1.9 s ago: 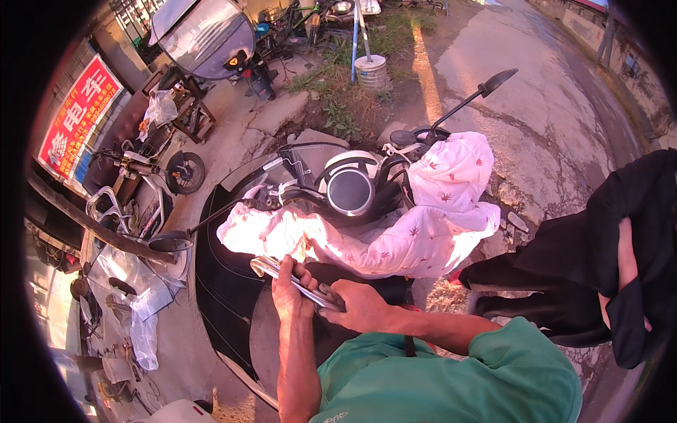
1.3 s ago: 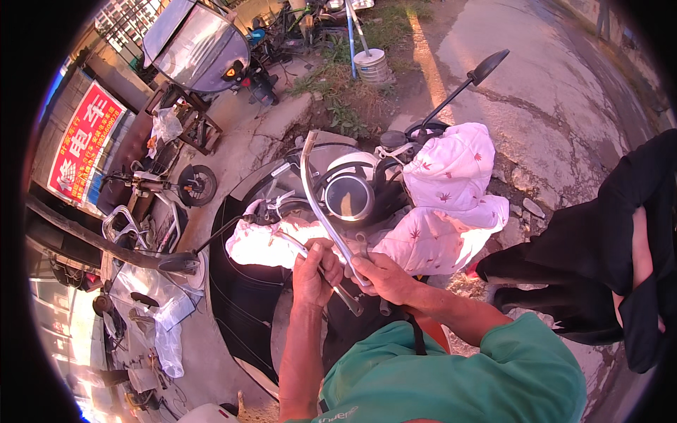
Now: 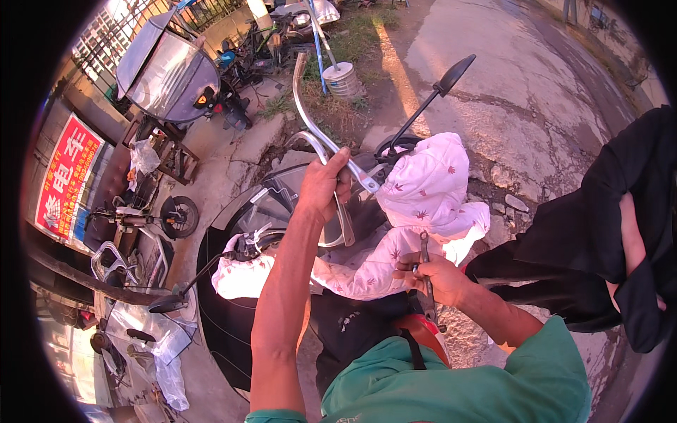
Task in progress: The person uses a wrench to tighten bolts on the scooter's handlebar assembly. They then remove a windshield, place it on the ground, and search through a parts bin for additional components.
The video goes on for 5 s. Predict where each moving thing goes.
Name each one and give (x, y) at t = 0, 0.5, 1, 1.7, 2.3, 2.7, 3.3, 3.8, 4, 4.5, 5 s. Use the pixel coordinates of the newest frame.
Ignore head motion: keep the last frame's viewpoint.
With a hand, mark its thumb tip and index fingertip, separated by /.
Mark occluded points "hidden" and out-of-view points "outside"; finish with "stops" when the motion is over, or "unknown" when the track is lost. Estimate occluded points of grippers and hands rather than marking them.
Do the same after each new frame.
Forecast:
curved chrome bracket rod: (315, 129) (320, 128) (324, 116) (337, 119) (345, 122) stops
curved chrome bracket rod: (332, 180) (333, 178) (333, 162) (335, 160) (336, 163) stops
dark metal ring wrench: (427, 275) (439, 235) (441, 188) (411, 163) (403, 165) (398, 166) stops
left hand: (345, 150)/(346, 165) (353, 148)/(350, 159) (356, 137)/(348, 149) (362, 142)/(356, 148) (366, 141)/(365, 147) stops
right hand: (414, 270)/(402, 260) (426, 215)/(408, 224) (420, 177)/(412, 175) (391, 170)/(391, 162) (390, 172)/(389, 164) (388, 173)/(388, 163) (384, 175)/(394, 163) (379, 175)/(389, 166) (378, 174)/(393, 164) (380, 176)/(391, 165) (384, 176)/(390, 167)

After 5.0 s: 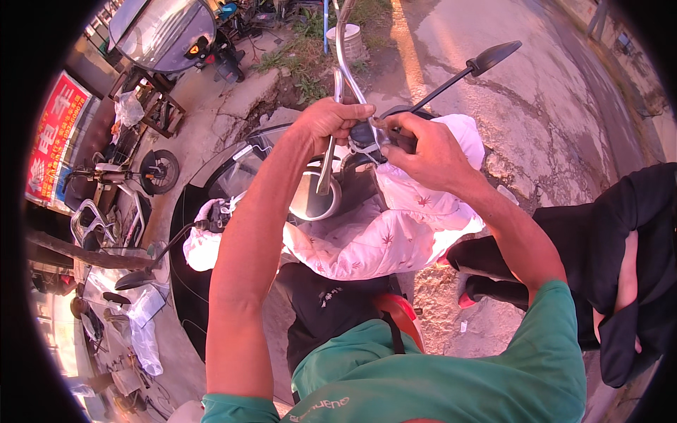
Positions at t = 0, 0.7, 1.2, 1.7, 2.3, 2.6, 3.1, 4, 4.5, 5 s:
curved chrome bracket rod: (351, 81) (350, 76) (352, 71) (356, 73) (358, 76) (359, 76) (357, 74) (364, 72) (364, 76) (359, 81)
curved chrome bracket rod: (334, 131) (334, 128) (337, 126) (339, 124) (338, 123) (339, 124) (340, 124) (349, 129) (348, 130) (339, 129)
dark metal ring wrench: (406, 141) (401, 140) (403, 144) (404, 142) (404, 143) (405, 143) (404, 143) (413, 133) (410, 133) (429, 136)
left hand: (373, 107)/(366, 113) (373, 108)/(369, 114) (373, 108)/(368, 114) (375, 109)/(369, 114) (376, 107)/(365, 115) (377, 108)/(364, 114) (377, 107)/(372, 114) (391, 106)/(375, 112) (387, 107)/(370, 113) (377, 107)/(367, 113)
right hand: (389, 152)/(397, 141) (386, 149)/(394, 138) (384, 153)/(394, 138) (385, 153)/(396, 141) (385, 150)/(395, 141) (387, 151)/(399, 143) (387, 151)/(401, 141) (397, 139)/(398, 131) (396, 142)/(397, 133) (422, 137)/(424, 135)

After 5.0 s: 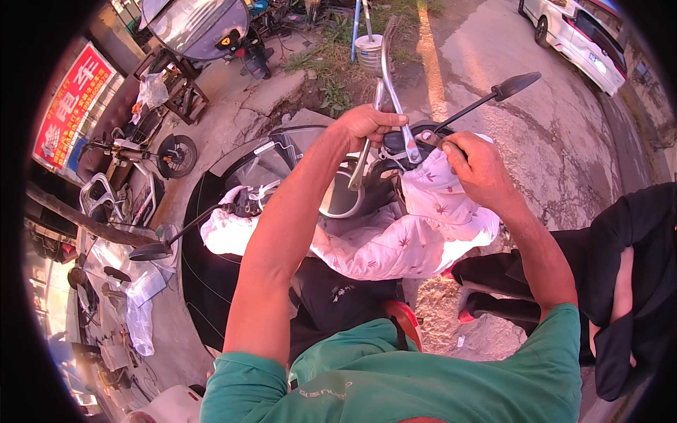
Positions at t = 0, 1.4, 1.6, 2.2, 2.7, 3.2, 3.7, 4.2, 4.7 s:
curved chrome bracket rod: (392, 93) (401, 93) (402, 90) (401, 80) (420, 94) stops
curved chrome bracket rod: (370, 135) (379, 139) (383, 137) (381, 158) (271, 138) (154, 179) (257, 230) (283, 230) (348, 122)
dark metal ring wrench: (453, 150) (461, 195) (396, 200) (371, 145) (369, 146) (358, 150) (414, 151) stops
left hand: (407, 118)/(398, 123) (417, 120)/(406, 123) (419, 121)/(408, 124) (399, 136)/(398, 132) (251, 91)/(266, 95) (141, 127)/(156, 125) (278, 216)/(285, 216) (303, 210)/(309, 212) (379, 106)/(371, 113)
right hand: (447, 150)/(448, 149) (467, 194)/(451, 164) (405, 203)/(391, 179) (374, 155)/(379, 144) (368, 154)/(376, 146) (359, 156)/(356, 144) (415, 158)/(418, 147) (415, 159)/(423, 150) (412, 159)/(416, 150)

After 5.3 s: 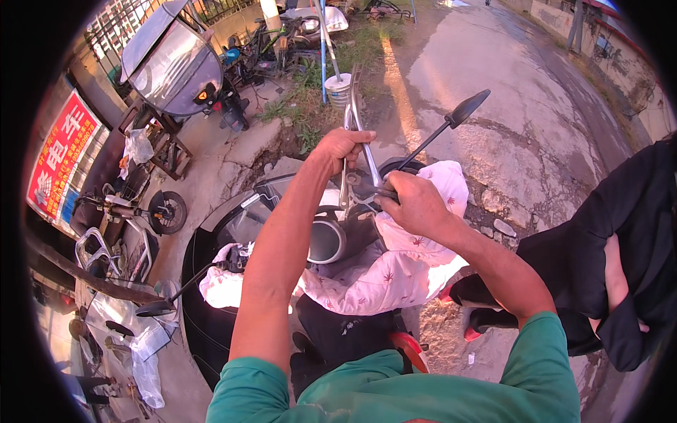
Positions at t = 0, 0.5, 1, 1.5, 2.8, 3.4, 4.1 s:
curved chrome bracket rod: (363, 140) (361, 128) (354, 138) (355, 136) (355, 140) (361, 139) (371, 126)
curved chrome bracket rod: (346, 157) (339, 157) (343, 179) (344, 179) (343, 180) (348, 180) (360, 175)
dark metal ring wrench: (383, 191) (386, 191) (436, 162) (433, 202) (369, 214) (421, 209) (356, 212)
left hand: (376, 135)/(363, 144) (370, 134)/(360, 141) (372, 156)/(361, 164) (371, 156)/(361, 164) (371, 156)/(363, 164) (376, 156)/(368, 164) (388, 149)/(380, 156)
right hand: (383, 201)/(393, 192) (383, 199)/(393, 191) (421, 163)/(417, 162) (437, 196)/(424, 193) (360, 239)/(356, 225) (439, 214)/(419, 203) (371, 204)/(353, 202)

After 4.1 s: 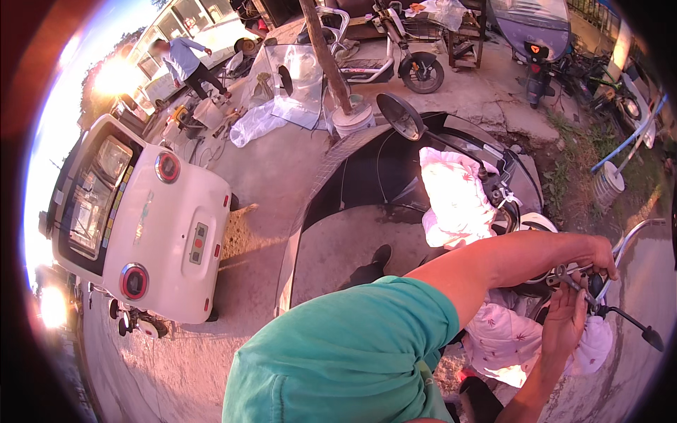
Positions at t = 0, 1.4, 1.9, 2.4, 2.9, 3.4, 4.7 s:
curved chrome bracket rod: (621, 252) (621, 255) (621, 258) (626, 298) stops
curved chrome bracket rod: (587, 264) (583, 268) (583, 259) (207, 127) (173, 126) (178, 131) (183, 127)
dark metal ring wrench: (574, 286) (603, 312) (604, 309) (603, 303) stops
left hand: (614, 281)/(607, 276) (614, 282)/(607, 277) (613, 262)/(601, 260) (210, 93)/(213, 99) (179, 135)/(173, 122) (178, 130)/(171, 122) (183, 131)/(174, 123)
right hand: (584, 296)/(582, 278) (599, 308)/(602, 306) (599, 304)/(602, 302) (600, 296)/(605, 294) (598, 295)/(612, 289) stops

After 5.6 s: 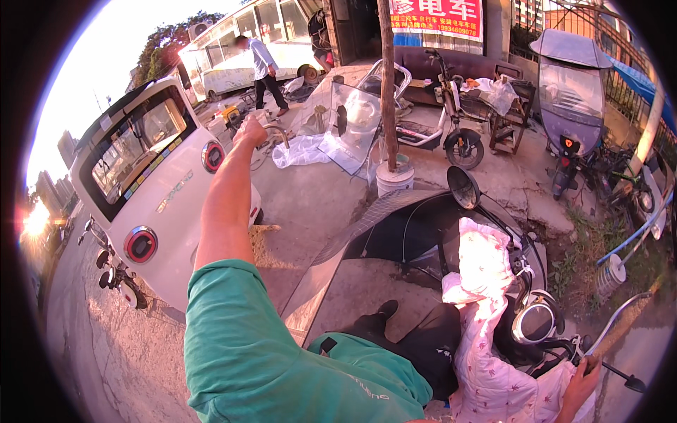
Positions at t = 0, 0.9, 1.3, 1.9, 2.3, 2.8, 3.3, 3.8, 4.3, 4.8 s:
curved chrome bracket rod: (611, 320) (611, 320) (611, 320) (611, 320) (611, 320) (644, 339) (641, 326) (641, 342) (641, 332) (639, 327)
curved chrome bracket rod: (262, 128) (276, 108) (350, 140) (523, 303) (575, 319) (586, 330) (579, 328) (597, 318) (580, 327) (578, 327)
dark metal ring wrench: (590, 365) (591, 369) (591, 370) (581, 395) (575, 405) (577, 395) (579, 395) (565, 330) (566, 399) (578, 393)
left hand: (261, 132)/(253, 122) (280, 116)/(272, 115) (367, 144)/(363, 148) (532, 317)/(528, 323) (592, 336)/(584, 332) (603, 348)/(601, 341) (601, 335)/(597, 330) (601, 332)/(595, 328) (601, 333)/(595, 331) (600, 334)/(595, 335)
right hand: (586, 360)/(597, 356) (589, 363)/(590, 363) (589, 365)/(593, 363) (578, 385)/(575, 386) (579, 389)/(572, 391) (581, 378)/(570, 383) (581, 375)/(568, 385) (579, 341)/(574, 327) (579, 374)/(562, 378) (583, 371)/(568, 386)

